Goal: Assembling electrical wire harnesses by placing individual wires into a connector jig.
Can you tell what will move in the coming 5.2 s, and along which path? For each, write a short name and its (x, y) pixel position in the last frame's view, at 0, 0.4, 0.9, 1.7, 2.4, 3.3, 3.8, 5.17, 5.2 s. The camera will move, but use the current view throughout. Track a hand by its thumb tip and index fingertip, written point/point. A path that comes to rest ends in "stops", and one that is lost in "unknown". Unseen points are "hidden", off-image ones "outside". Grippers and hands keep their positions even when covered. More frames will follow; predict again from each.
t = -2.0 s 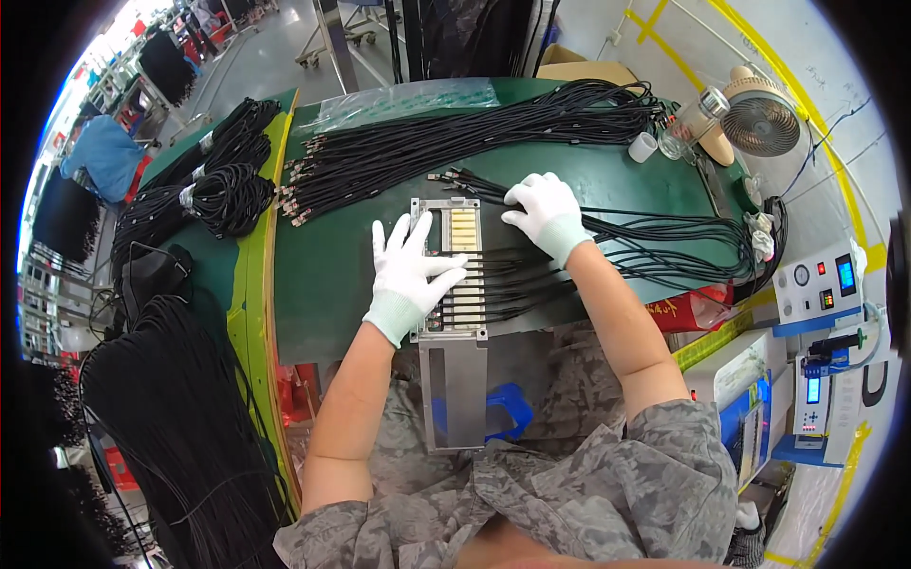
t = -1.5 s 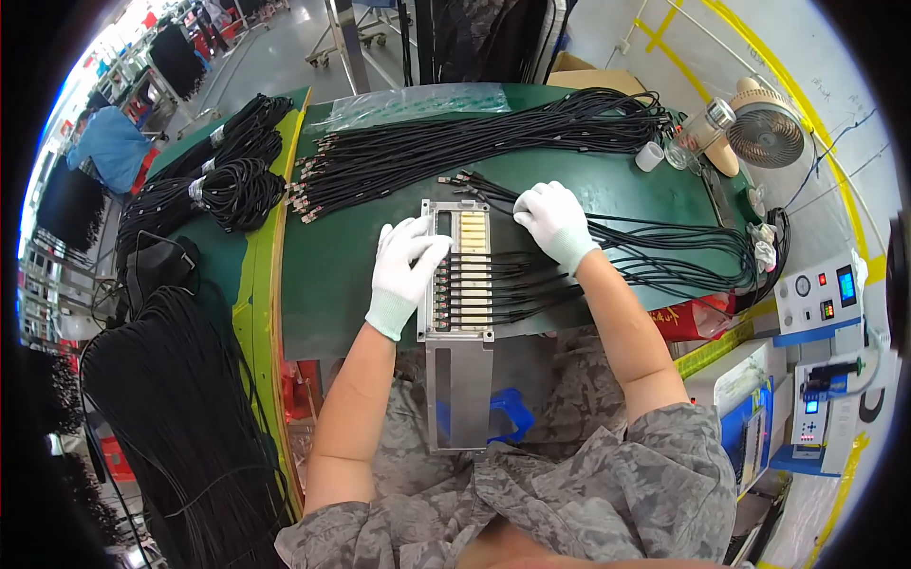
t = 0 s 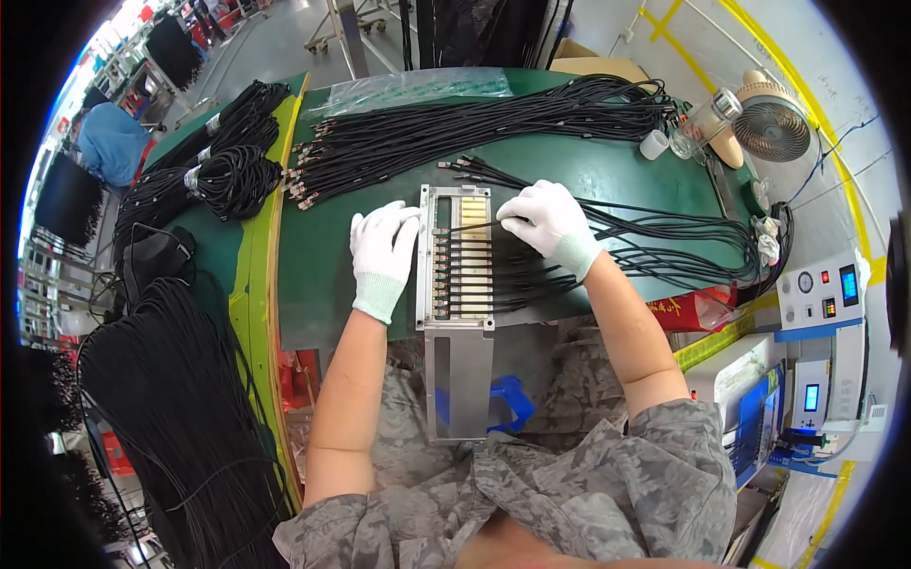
black cable with metal plugs: hidden hidden (606, 206) (603, 225) (608, 228) hidden hidden hidden hidden
black cable with metal plugs: hidden hidden hidden hidden hidden (609, 205) (611, 208) (600, 231) (600, 231)
left hand: (410, 222)/(413, 213) (454, 245)/(452, 218) (471, 250)/(471, 235) (429, 220)/(426, 220) (416, 215)/(420, 210) (475, 247)/(471, 222) (436, 210)/(430, 213) (440, 216)/(442, 229) (439, 215)/(441, 229)
right hand: (508, 221)/(507, 219) (503, 229)/(504, 226) (516, 184)/(524, 181) (489, 225)/(489, 216) (512, 222)/(516, 222) (509, 196)/(514, 177) (522, 192)/(525, 187) (453, 240)/(452, 222) (452, 238)/(452, 221)

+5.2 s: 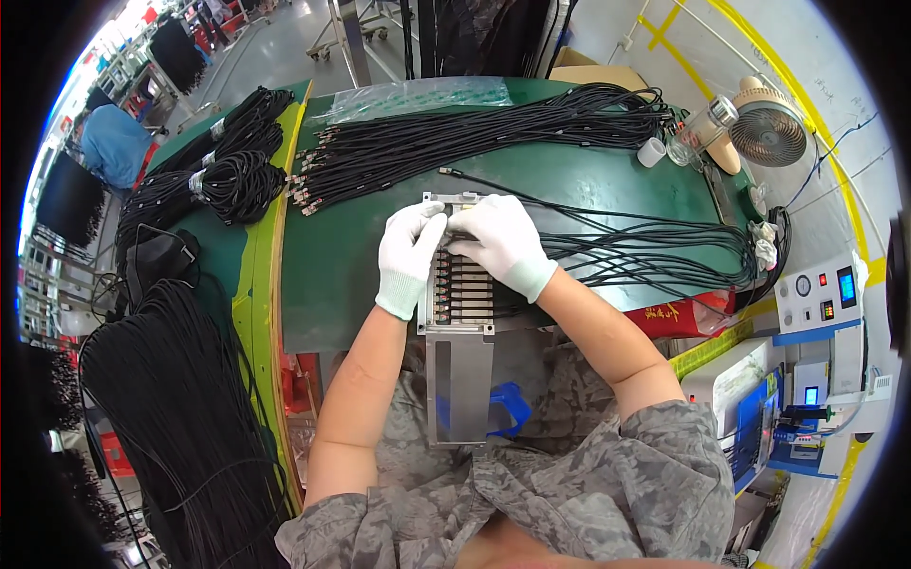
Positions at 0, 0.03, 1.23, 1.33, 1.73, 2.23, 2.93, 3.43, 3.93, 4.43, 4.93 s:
black cable with metal plugs: hidden hidden hidden hidden (601, 215) (613, 217) (585, 226) (610, 227) (609, 226) hidden hidden
left hand: (441, 222)/(443, 235) (440, 222)/(442, 235) (434, 220)/(434, 208) (465, 235)/(458, 209) (470, 241)/(469, 224) (477, 236)/(473, 218) (469, 221)/(457, 220) (417, 204)/(417, 205) (421, 210)/(424, 204) (469, 235)/(466, 213) (415, 200)/(410, 201)
right hand: (453, 246)/(453, 228) (453, 245)/(453, 228) (504, 215)/(503, 211) (502, 218)/(501, 214) (507, 191)/(514, 188) (519, 190)/(522, 188) (485, 232)/(485, 215) (506, 216)/(507, 212) (508, 218)/(511, 215) (503, 201)/(505, 193) (517, 201)/(520, 196)

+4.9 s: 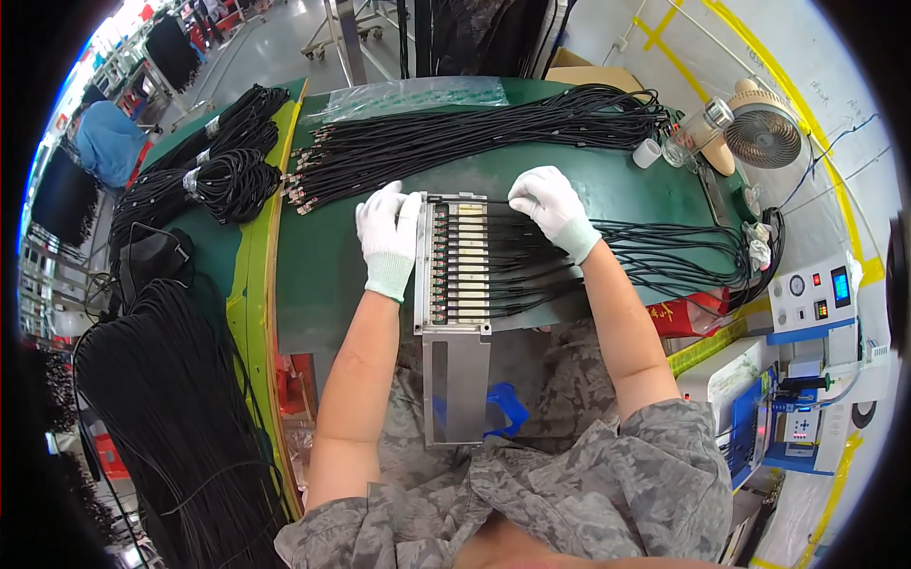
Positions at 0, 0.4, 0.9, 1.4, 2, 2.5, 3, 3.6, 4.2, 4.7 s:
left hand: (412, 200)/(406, 201) (446, 218)/(442, 219) (443, 219)/(442, 226) (412, 206)/(411, 200) (410, 209)/(411, 204) unknown
right hand: (514, 202)/(516, 197) (465, 225)/(469, 214) (466, 230)/(468, 216) (488, 215)/(486, 208) (495, 201)/(496, 197) (502, 216)/(482, 203) (484, 403)/(449, 404) (485, 233)/(486, 209) (465, 291)/(469, 259) (477, 289)/(480, 260)

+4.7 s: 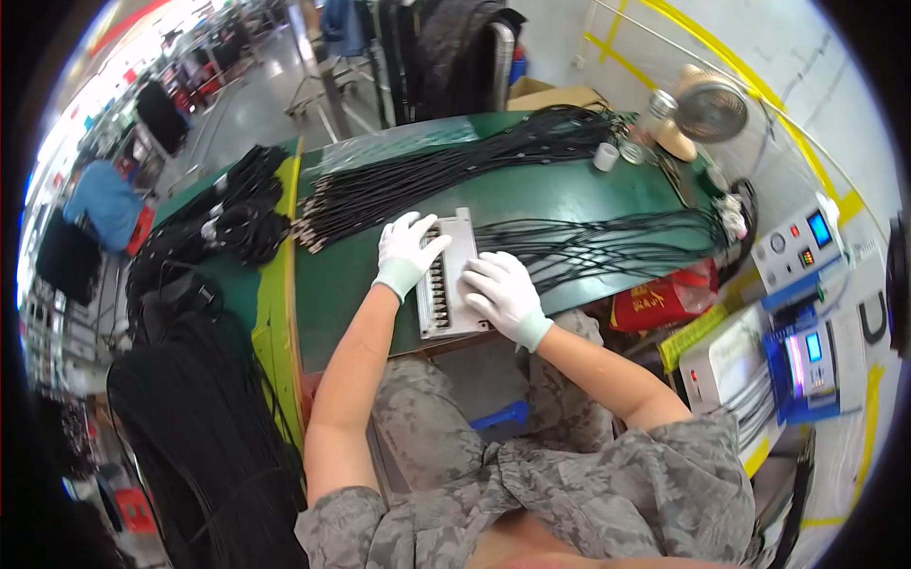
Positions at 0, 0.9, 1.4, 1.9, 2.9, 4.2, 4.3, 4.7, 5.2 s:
metal connector jig with hinged lid: (448, 277) (447, 278) (447, 276) (446, 277) (449, 280) (424, 276) (423, 276) (427, 272) (474, 278)
metal connector jig with hinged lid: hidden hidden hidden hidden (783, 377) (743, 405) (744, 405) (751, 403) (713, 323)
large bundle of black cables: (448, 165) (458, 166) (467, 164) (455, 177) (470, 159) stops
small bunch of black cables: (752, 398) (752, 398) (752, 398) (752, 398) (752, 398) (752, 398) (737, 437) (738, 440) (594, 371)
left hand: (442, 241)/(426, 214) (366, 232)/(359, 162) (364, 228)/(360, 184) (366, 235)/(356, 193) (426, 237)/(418, 224) (401, 239)/(401, 226) (401, 239)/(401, 226) (397, 231)/(398, 219) (541, 361)/(550, 315)
right hand: (470, 300)/(468, 274) (477, 298)/(474, 279) (477, 296)/(473, 278) (476, 295)/(472, 280) (472, 292)/(470, 279) (758, 420)/(756, 437) (760, 421)/(757, 439) (780, 416)/(772, 425) (659, 255)/(655, 264)

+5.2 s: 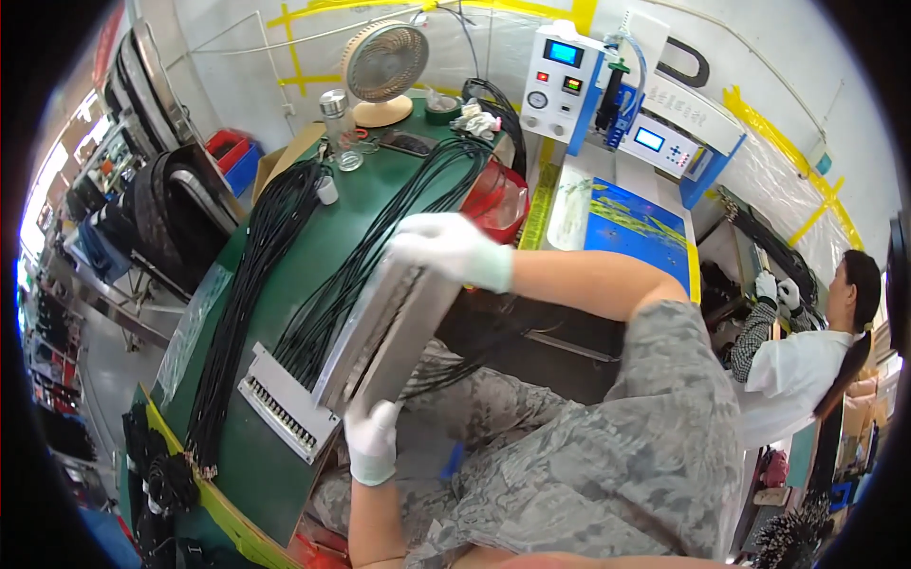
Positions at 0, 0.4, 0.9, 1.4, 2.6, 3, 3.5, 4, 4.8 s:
metal connector jig with hinged lid: (289, 403) (275, 399) (277, 382) (758, 51) (639, 234) (643, 236) (639, 236) (641, 235) (642, 227)
metal connector jig with hinged lid: (387, 330) (317, 408) (320, 419) (294, 368) stops
small bunch of black cables: (448, 370) (402, 384) (410, 387) (373, 370) (392, 377) stops
left hand: (387, 413)/(371, 367) (329, 444)/(313, 420) (332, 450)/(308, 420) (274, 392)/(273, 373) (260, 420)/(255, 403) (257, 419)/(251, 401) stops
right hand: (395, 247)/(407, 251) (265, 401)/(258, 373) (264, 383)/(255, 343) (774, 67)/(748, 46) (661, 227)/(672, 239) (660, 229)/(678, 227) (667, 234)/(684, 242) (684, 320)/(687, 317) (655, 232)/(658, 229)

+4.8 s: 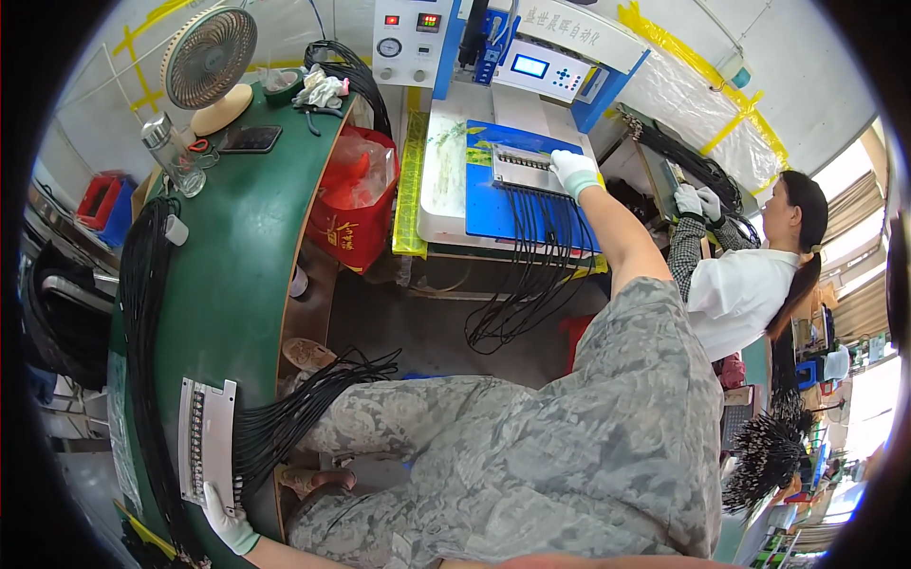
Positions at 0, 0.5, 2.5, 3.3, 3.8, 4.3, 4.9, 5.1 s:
metal connector jig with hinged lid: (535, 171) (511, 158) stops
metal connector jig with hinged lid: (209, 442) (209, 447) (223, 459) (236, 421) (227, 425) (222, 432) stops
small bunch of black cables: (306, 403) (306, 403) (306, 403) (277, 407) (315, 403) (231, 463) (151, 391) hidden
left hand: (206, 490)/(200, 472) (203, 484)/(199, 465) outside/(192, 566) (273, 482)/(216, 468) (295, 496)/(227, 461) (160, 551)/(154, 541) (198, 538)/(201, 532) (194, 497)/(147, 488)
right hand: (550, 167)/(554, 162) (608, 211)/(609, 193) (272, 425)/(274, 416) (254, 432)/(274, 444) (336, 457)/(355, 456) (304, 348)/(287, 343) (157, 338)/(131, 325) (160, 263)/(151, 223)

